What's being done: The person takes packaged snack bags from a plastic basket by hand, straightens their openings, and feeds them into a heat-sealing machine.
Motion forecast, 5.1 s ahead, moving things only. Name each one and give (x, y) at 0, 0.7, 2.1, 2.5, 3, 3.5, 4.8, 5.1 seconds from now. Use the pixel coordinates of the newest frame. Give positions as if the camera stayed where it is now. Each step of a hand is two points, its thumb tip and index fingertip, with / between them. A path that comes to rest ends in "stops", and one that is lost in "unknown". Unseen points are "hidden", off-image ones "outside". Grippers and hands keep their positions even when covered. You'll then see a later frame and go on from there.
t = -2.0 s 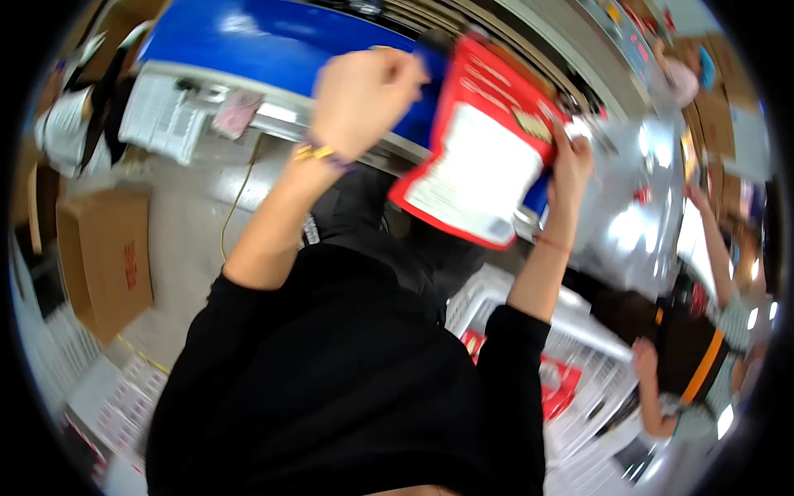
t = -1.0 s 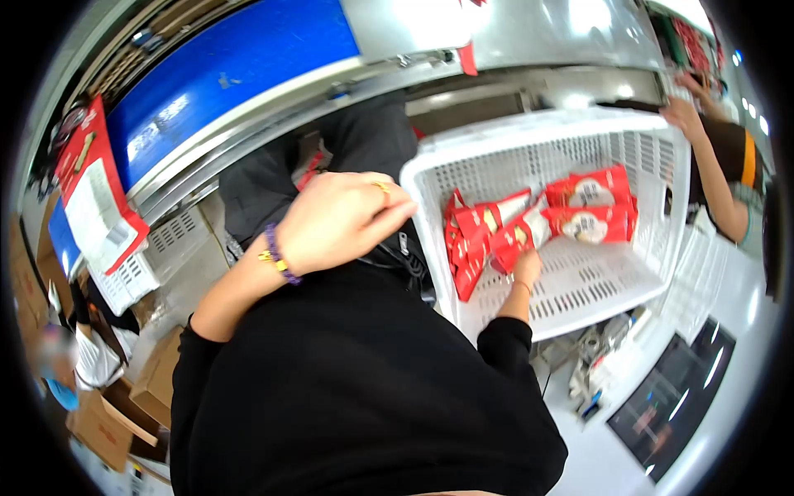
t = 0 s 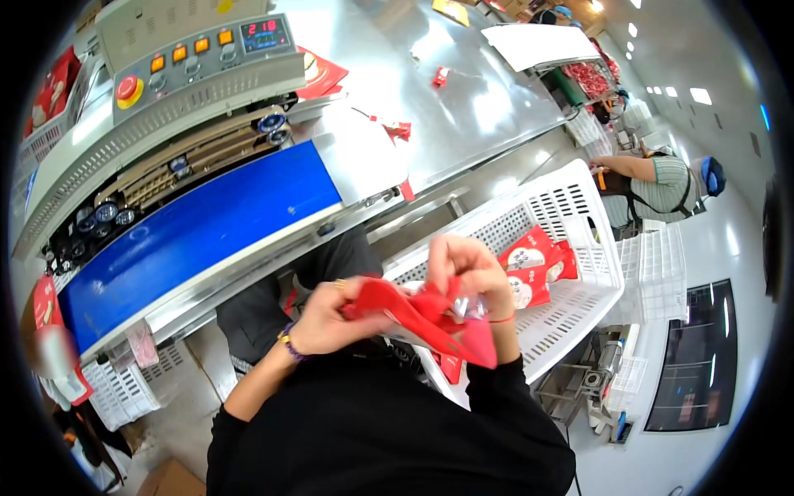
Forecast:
red snack bag: (419, 320) (348, 216) (339, 184) (280, 228) (280, 228) (280, 228) hidden hidden
red snack bag: hidden hidden hidden hidden (458, 315) (453, 317) (351, 207) (358, 175)
left hand: (392, 322)/(396, 300) (292, 196)/(301, 193) (227, 174)/(236, 188) (381, 297)/(385, 301) (410, 295)/(410, 300) (388, 295)/(395, 262) (290, 173)/(283, 176) (300, 140)/(303, 149)
right hand: (462, 287)/(434, 272) (403, 197)/(405, 187) (359, 113)/(377, 116) (382, 171)/(374, 168) (428, 325)/(451, 310) (459, 311)/(455, 302) (395, 169)/(396, 169) (391, 119)/(387, 108)

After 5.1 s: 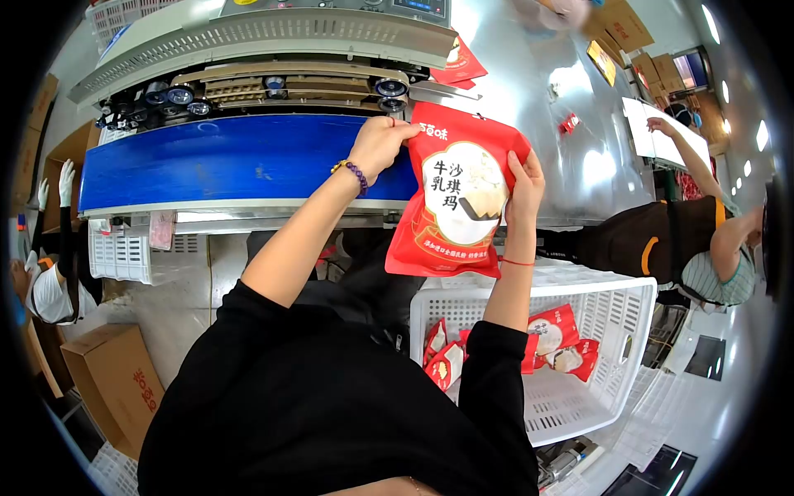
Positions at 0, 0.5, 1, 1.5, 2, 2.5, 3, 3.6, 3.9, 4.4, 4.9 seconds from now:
red snack bag: (459, 192) (444, 179) (394, 170) (211, 168) (211, 168) (211, 168) (211, 168) (211, 168) hidden hidden hidden
red snack bag: (445, 365) (445, 365) (445, 365) (445, 365) (440, 363) (507, 353) (505, 262) (514, 208) (504, 195) (454, 186) (411, 187)
left hand: (417, 123)/(416, 132) (410, 119)/(410, 128) (344, 107)/(346, 117) (324, 304)/(336, 310) (380, 282)/(414, 252) (472, 355)/(487, 326) (473, 236)/(476, 235) (485, 164)/(476, 168) (473, 143)/(471, 152) (409, 127)/(403, 137) (415, 249)/(420, 259)
right hand: (513, 149)/(514, 136) (506, 143)/(522, 131) (457, 113)/(477, 123) (474, 305)/(458, 317) (433, 351)/(435, 353) (530, 325)/(518, 333) (517, 269)/(519, 262) (553, 202)/(551, 196) (538, 164)/(548, 169) (493, 143)/(511, 156) (465, 193)/(474, 197)

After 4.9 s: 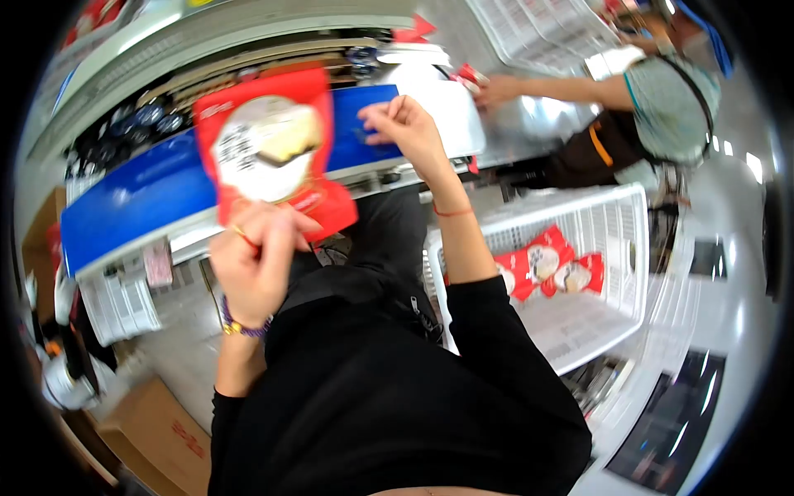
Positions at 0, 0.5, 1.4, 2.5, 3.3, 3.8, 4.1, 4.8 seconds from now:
red snack bag: (443, 296) (438, 299) (341, 207) (305, 114) (129, 239) stops
red snack bag: (512, 275) (512, 275) (512, 275) (512, 275) (512, 275) (455, 265) (489, 267) (262, 258)
left hand: (303, 224)/(318, 232) (417, 284)/(413, 291) (334, 235)/(302, 184) (256, 75)/(263, 87) (322, 253)/(332, 257) (373, 258)/(376, 260) (390, 265)/(397, 257) (254, 215)/(259, 191)
right hand: (374, 127)/(389, 128) (441, 322)/(447, 320) (416, 243)/(431, 188) (376, 43)/(401, 47) (489, 267)/(477, 274) (468, 265)/(471, 262) (499, 273)/(512, 272) (368, 257)/(392, 205)

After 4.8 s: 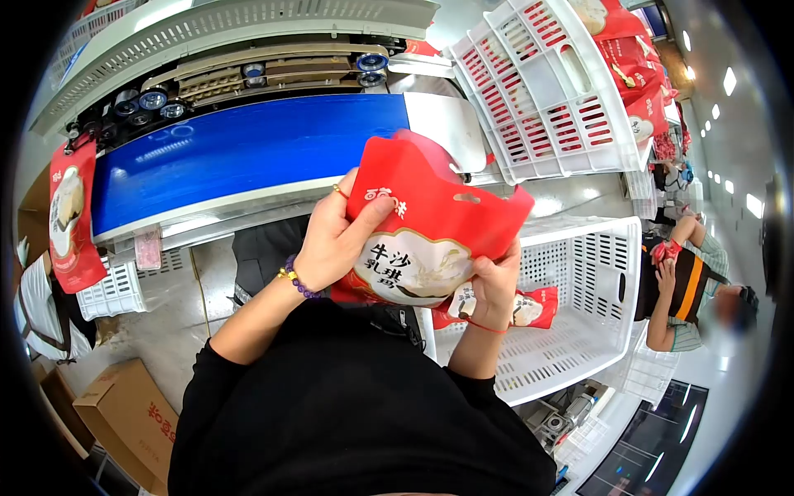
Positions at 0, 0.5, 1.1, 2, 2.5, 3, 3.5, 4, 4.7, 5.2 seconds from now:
red snack bag: (428, 229) (458, 171) (433, 135) (92, 227) (92, 227) (92, 227) (92, 227) (92, 227) hidden hidden
red snack bag: (457, 306) (457, 306) (457, 306) (457, 306) (465, 296) (473, 290) (544, 290) (451, 181) (444, 140) (422, 163)
left hand: (388, 200)/(390, 182) (416, 134)/(413, 136) (371, 73)/(368, 81) (393, 204)/(396, 221) (449, 229)/(444, 242) (439, 227)/(436, 240) (503, 304)/(526, 249) (403, 152)/(407, 144) (394, 79)/(393, 90) (294, 99)/(296, 97)
right hand: (468, 250)/(481, 218) (510, 173)/(516, 174) (470, 102)/(483, 103) (498, 274)/(483, 273) (470, 296)/(475, 301) (478, 291)/(484, 288) (517, 306)/(542, 280) (495, 180)/(494, 174) (492, 111)/(501, 111) (478, 107)/(472, 85)

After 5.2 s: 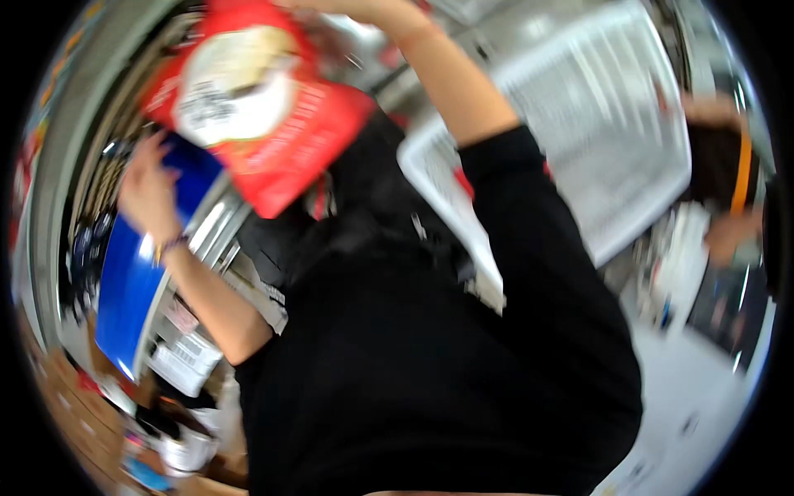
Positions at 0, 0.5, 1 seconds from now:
red snack bag: (252, 99) (203, 170) (203, 170)
red snack bag: (571, 145) (571, 145) (521, 181)
left hand: (151, 136)/(158, 127) (334, 201)/(349, 204) (399, 168)/(403, 176)
right hand: outside (537, 179)/(546, 185) (517, 172)/(526, 181)

